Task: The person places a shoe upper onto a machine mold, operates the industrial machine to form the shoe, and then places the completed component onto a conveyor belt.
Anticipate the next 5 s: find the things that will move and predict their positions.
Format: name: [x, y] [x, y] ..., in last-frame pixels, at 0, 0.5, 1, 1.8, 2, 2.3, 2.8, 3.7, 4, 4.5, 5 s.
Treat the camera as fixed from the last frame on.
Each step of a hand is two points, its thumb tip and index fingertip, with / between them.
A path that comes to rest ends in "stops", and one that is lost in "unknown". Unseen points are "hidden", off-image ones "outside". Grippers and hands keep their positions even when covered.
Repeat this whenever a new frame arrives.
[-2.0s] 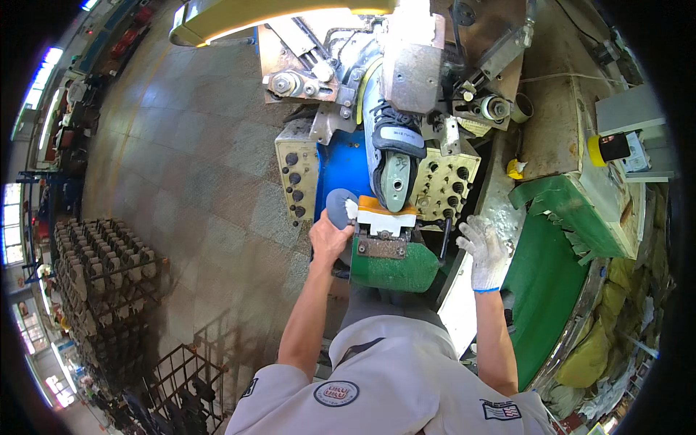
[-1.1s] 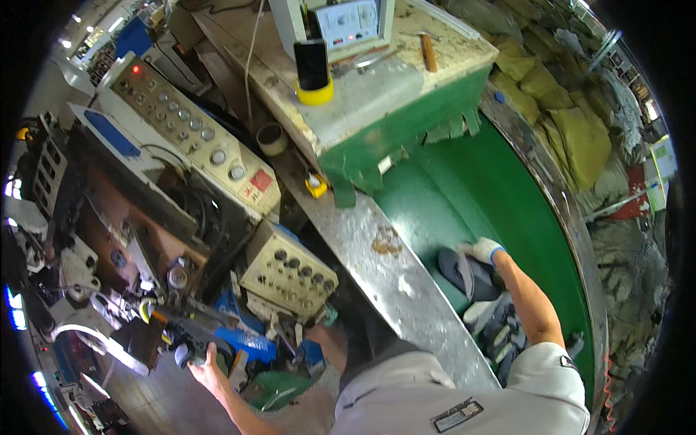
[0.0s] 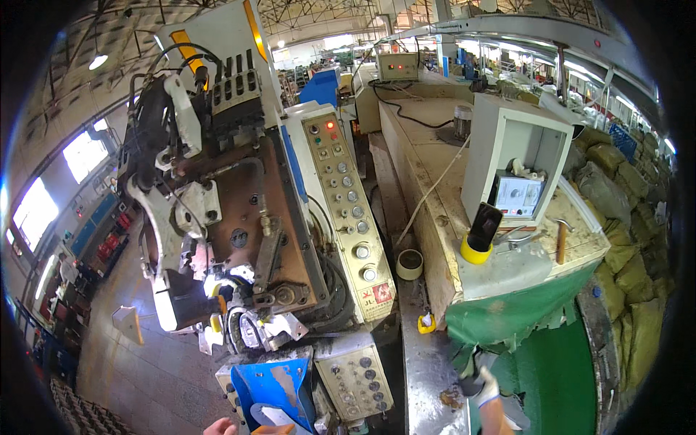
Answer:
gray shoe upper on last: [274, 418] hidden hidden hidden hidden hidden [289, 413] [285, 432] outside outside outside
gray shoe upper on last: [470, 373] [312, 408] [254, 368] [247, 358] [252, 361] [251, 360] [249, 370] [249, 370] [249, 370] [235, 353] hidden
left hand: [233, 427]/[230, 420] [290, 378]/[301, 374] [244, 356]/[242, 346] [244, 355]/[265, 355] [247, 355]/[267, 358] [252, 355]/[269, 356] [289, 424]/[273, 418] [253, 428]/[266, 411] [385, 420]/[380, 395] [249, 365]/[237, 356] [227, 414]/[219, 407]
right hand: [483, 369]/[473, 365] [349, 399]/[343, 393] [287, 362]/[290, 349] [279, 347]/[278, 344] [284, 353]/[280, 351] [281, 349]/[276, 350] [392, 403]/[387, 394] [298, 403]/[282, 400] [451, 405]/[428, 401] [543, 403]/[547, 412] [556, 326]/[556, 334]

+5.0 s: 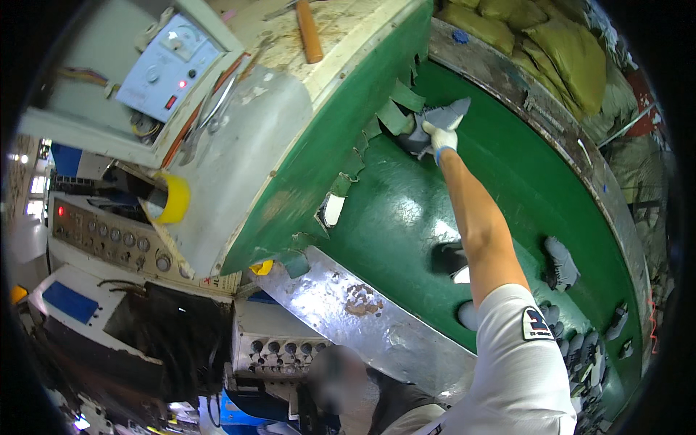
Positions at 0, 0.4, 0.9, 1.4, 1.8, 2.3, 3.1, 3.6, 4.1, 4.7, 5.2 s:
gray shoe upper on last: hidden hidden hidden hidden hidden hidden [289, 398] outside [303, 425] [430, 336] [513, 235]
gray shoe upper on last: [435, 125] [348, 340] outside outside outside outside stops
gray shoe upper on last: [332, 209] [332, 209] [332, 209] [332, 209] [332, 209] [332, 209] [332, 209] [332, 209] [332, 209] [332, 209] [347, 224]
left hand: outside [249, 405]/[242, 393] [225, 432]/[224, 428] outside/[195, 428] [202, 433]/[207, 423] [207, 430]/[212, 419] [287, 418]/[273, 422] outside outside [317, 411]/[315, 398] [335, 428]/[337, 422]
right hand: [424, 121]/[436, 126] [399, 309]/[361, 317] [233, 434]/[231, 416] [201, 430]/[196, 416] [203, 423]/[201, 416] [209, 418]/[210, 416] [302, 399]/[299, 384] outside/[249, 426] outside [511, 295]/[532, 285] [347, 212]/[376, 200]

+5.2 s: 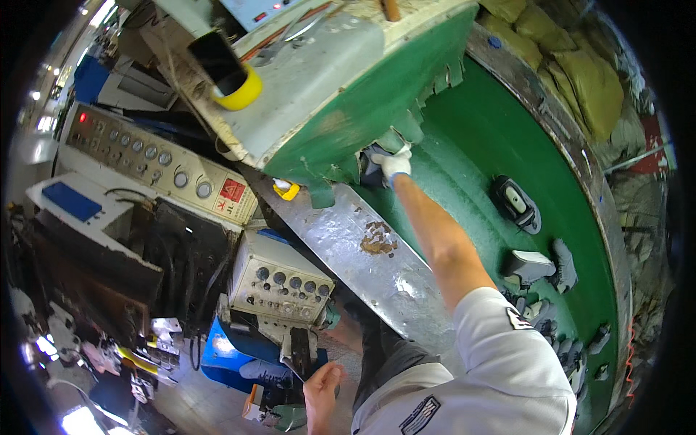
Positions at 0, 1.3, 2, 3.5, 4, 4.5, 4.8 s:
gray shoe upper on last: [266, 372] hidden hidden outside hidden hidden hidden
gray shoe upper on last: [375, 165] [179, 384] [184, 376] [196, 392] [196, 392] [194, 357] [237, 361]
left hand: [336, 371]/[336, 366] [187, 377]/[181, 366] [192, 367]/[198, 356] outside/[267, 431] [214, 415]/[216, 409] [216, 360]/[206, 363] [243, 405]/[249, 375]
right hand: [374, 158]/[400, 156] [185, 356]/[183, 342] [194, 348]/[197, 349] [260, 368]/[257, 353] [318, 299]/[302, 306] [414, 257]/[425, 241] [262, 335]/[248, 337]

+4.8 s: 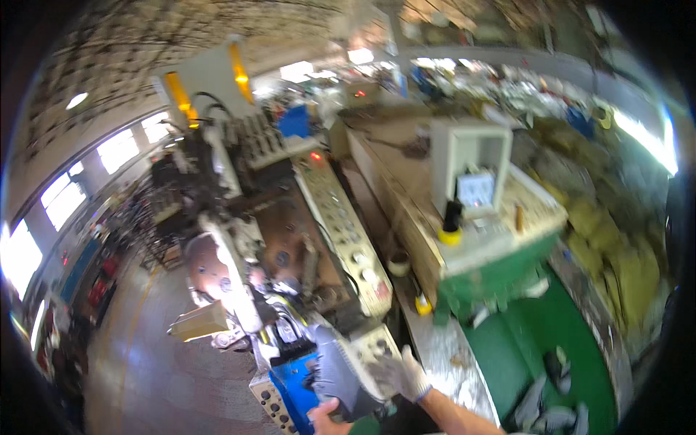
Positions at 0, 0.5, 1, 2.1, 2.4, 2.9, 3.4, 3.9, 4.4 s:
gray shoe upper on last: [343, 372] [528, 396] [518, 392] hidden hidden hidden hidden hidden hidden
gray shoe upper on last: [482, 315] [482, 315] [477, 311] [302, 360] [285, 348] [286, 353] stops
left hand: [328, 400]/[343, 386] [321, 397]/[313, 392] [328, 406]/[324, 403] [283, 359]/[282, 354] [266, 350]/[266, 346] [275, 357]/[294, 355] [278, 359]/[294, 356] [298, 367]/[273, 359] [271, 367]/[254, 364]
right hand: [401, 348]/[376, 355] [540, 362]/[526, 377] [470, 312]/[489, 315] [324, 357]/[319, 352] [302, 347]/[299, 340] [308, 347]/[303, 348] [310, 348]/[306, 346] [438, 364]/[435, 366] [516, 317]/[517, 324]

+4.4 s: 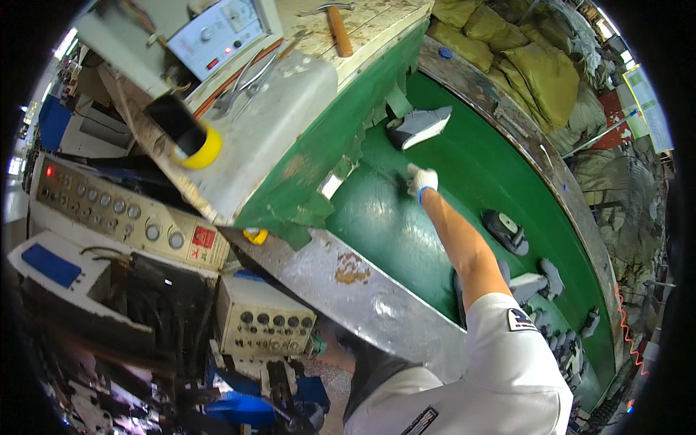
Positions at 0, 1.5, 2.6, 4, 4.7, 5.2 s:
gray shoe upper on last: [200, 421] [200, 421] hidden outside [464, 273] [464, 273]
gray shoe upper on last: [419, 126] [242, 381] [221, 384] outside [207, 425] [268, 410]
gray shoe upper on last: [332, 183] [332, 183] [332, 183] [332, 183] [332, 183] [348, 234]
left hand: [203, 433]/[195, 434] [204, 422]/[198, 414] [199, 406]/[203, 396] outside [212, 420]/[206, 424] outside
right hand: [413, 166]/[418, 173] [210, 404]/[207, 395] [196, 385]/[199, 386] outside [389, 228]/[408, 221] [356, 236]/[350, 232]

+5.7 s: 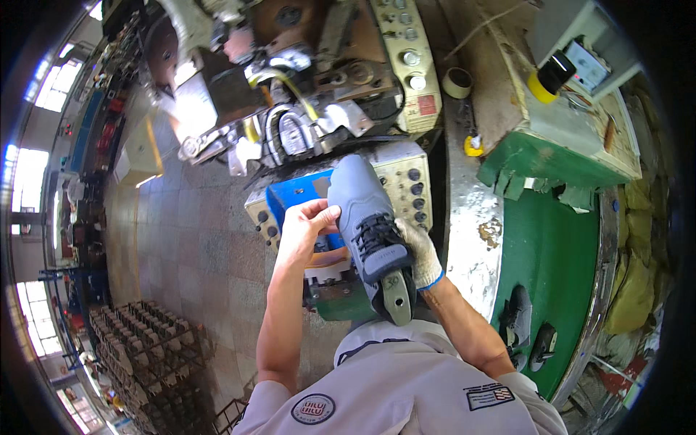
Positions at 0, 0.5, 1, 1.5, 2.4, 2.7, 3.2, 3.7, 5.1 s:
gray shoe upper on last: hidden hidden hidden hidden [312, 256] [266, 301] [491, 279] hidden hidden
gray shoe upper on last: [372, 236] [297, 179] [294, 172] [300, 179] [298, 189] [298, 189] [298, 189] [276, 190] hidden
gray shoe upper on last: hidden hidden hidden hidden [532, 195] [532, 195] [532, 195] [525, 193] [320, 197]
left hand: [340, 206]/[342, 204] [273, 178]/[266, 162] [283, 176]/[304, 172] [292, 179]/[312, 173] [318, 271]/[303, 263] [256, 315]/[257, 297] [290, 209]/[267, 196] [270, 217]/[258, 198] [295, 193]/[286, 176]
right hand: [401, 221]/[386, 218] [328, 163]/[326, 153] [327, 157]/[321, 155] [330, 157]/[325, 166] [428, 222]/[419, 216] [392, 250]/[375, 231] [508, 248]/[494, 243] [525, 191]/[529, 209] [351, 184]/[343, 175]

